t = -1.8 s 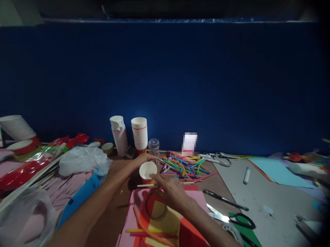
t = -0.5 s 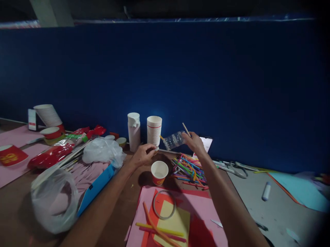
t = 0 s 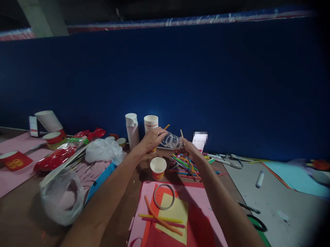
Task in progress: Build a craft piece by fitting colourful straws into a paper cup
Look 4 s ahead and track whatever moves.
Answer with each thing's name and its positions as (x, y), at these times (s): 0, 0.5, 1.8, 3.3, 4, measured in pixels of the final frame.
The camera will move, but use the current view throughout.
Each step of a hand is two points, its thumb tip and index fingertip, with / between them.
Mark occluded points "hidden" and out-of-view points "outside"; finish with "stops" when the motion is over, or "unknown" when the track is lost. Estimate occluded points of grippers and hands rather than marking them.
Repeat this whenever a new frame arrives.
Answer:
red paper cup with white inside: (158, 168) (158, 168) (158, 168) (183, 175) (184, 174)
pale wooden chopsticks: (183, 137) (179, 141) (171, 137) (193, 173) (196, 174)
small clear plastic jar: (172, 141) (169, 142) (168, 147) (163, 147) (161, 153)
left hand: (166, 134)/(169, 135) (169, 143)/(166, 132) (168, 148)/(167, 138) unknown
right hand: (180, 138)/(176, 143) (178, 141)/(171, 150) (172, 140)/(170, 142) (185, 181)/(186, 162) (187, 180)/(188, 160)

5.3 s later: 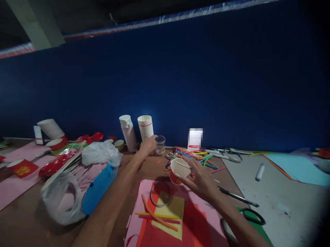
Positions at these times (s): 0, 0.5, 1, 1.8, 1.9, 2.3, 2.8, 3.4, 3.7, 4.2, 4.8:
red paper cup with white inside: (179, 171) (179, 171) (178, 172) (175, 174) (175, 175) (174, 176) (173, 176) (175, 175) (174, 175) (169, 182) (162, 192)
pale wooden chopsticks: (191, 169) (190, 170) (189, 170) (186, 173) (186, 172) (184, 173) (184, 173) (187, 174) (188, 174) (182, 181) (176, 200)
left hand: (154, 141)/(157, 139) (157, 163)/(157, 167) (157, 138)/(159, 138) (147, 151)/(145, 148) (147, 151)/(144, 149) (146, 155)/(143, 153) (151, 140)/(152, 142) (158, 138)/(157, 139) (159, 138)/(159, 140) (165, 181)/(159, 160) (161, 201)/(157, 174)
right hand: (182, 175)/(182, 156) (181, 176)/(182, 157) (181, 176)/(181, 157) (176, 179)/(176, 162) (176, 179)/(176, 162) (176, 180)/(175, 163) (175, 181)/(175, 161) (177, 182)/(177, 162) (178, 183)/(176, 162) (173, 192)/(173, 168) (174, 214)/(172, 186)

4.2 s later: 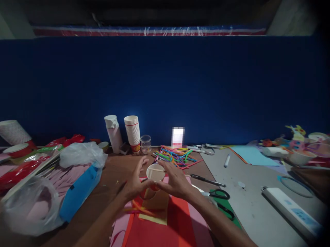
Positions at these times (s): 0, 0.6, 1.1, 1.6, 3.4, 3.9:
red paper cup with white inside: (155, 176) (148, 186) (149, 188) (153, 194) hidden (150, 197)
pale wooden chopsticks: (166, 172) (161, 187) (170, 184) (167, 190) (166, 188) (165, 187)
left hand: (151, 174)/(146, 156) (148, 191)/(144, 169) (148, 197)/(148, 174) (155, 203)/(150, 174) unknown
right hand: (158, 183)/(158, 161) (159, 200)/(157, 175) (171, 187)/(166, 183) (167, 192)/(163, 190) (168, 192)/(163, 187) (168, 193)/(163, 187)

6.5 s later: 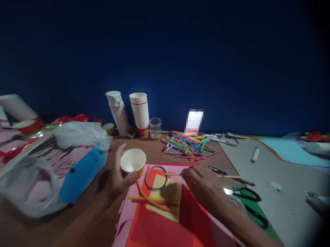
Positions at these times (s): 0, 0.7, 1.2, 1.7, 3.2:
red paper cup with white inside: hidden (139, 153) (147, 154) stops
pale wooden chopsticks: (193, 175) (197, 183) (201, 184) (199, 185) (195, 195)
right hand: (186, 176)/(183, 177) (187, 180)/(184, 181) (188, 180)/(187, 183) (187, 181)/(185, 181) (183, 190)/(183, 193)

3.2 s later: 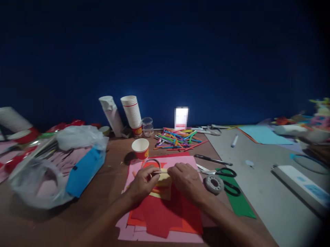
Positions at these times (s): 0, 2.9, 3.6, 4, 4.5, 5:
red paper cup with white inside: (140, 149) hidden (156, 164) (156, 166) (152, 159) (140, 159)
pale wooden chopsticks: (178, 172) (180, 182) (185, 190) stops
black-handled scissors: (217, 174) (217, 174) (215, 173) (224, 177) (210, 161) (172, 171)
right hand: (172, 173)/(172, 176) (179, 182)/(173, 179) (229, 182)/(219, 169) (245, 186)/(228, 175) (216, 171)/(203, 160) (188, 180)/(180, 175)

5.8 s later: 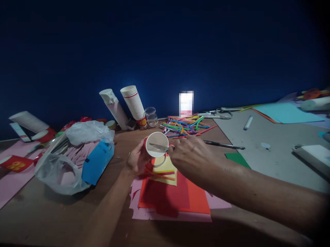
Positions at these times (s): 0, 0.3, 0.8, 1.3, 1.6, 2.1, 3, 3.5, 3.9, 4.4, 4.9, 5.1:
red paper cup with white inside: (156, 145) (156, 146) (158, 149) (153, 142) (152, 141) (153, 143) (153, 144) (152, 144) stops
black-handled scissors: (168, 148) (169, 149) (169, 151) (163, 154) (161, 155) (163, 155) (165, 154) (162, 157) (163, 155) (159, 157) (161, 156) (158, 155)
left hand: (145, 143)/(151, 139) (145, 142)/(152, 138) (147, 141)/(152, 138) (143, 139)/(146, 138) (143, 139)/(146, 138) (144, 139)/(146, 138) (145, 140)/(147, 139) (144, 140)/(146, 139) (145, 139)/(147, 139) (141, 139)/(144, 138) (144, 140)/(143, 134) (142, 140)/(141, 133)
right hand: (179, 155)/(178, 158) (178, 158)/(178, 159) (177, 154)/(177, 155) (172, 157)/(169, 156) (168, 159)/(166, 163) (170, 158)/(166, 161) (175, 156)/(168, 151) (164, 153)/(167, 160) (172, 156)/(167, 153) (162, 156)/(161, 159) (167, 156)/(163, 152) (164, 158)/(158, 154)

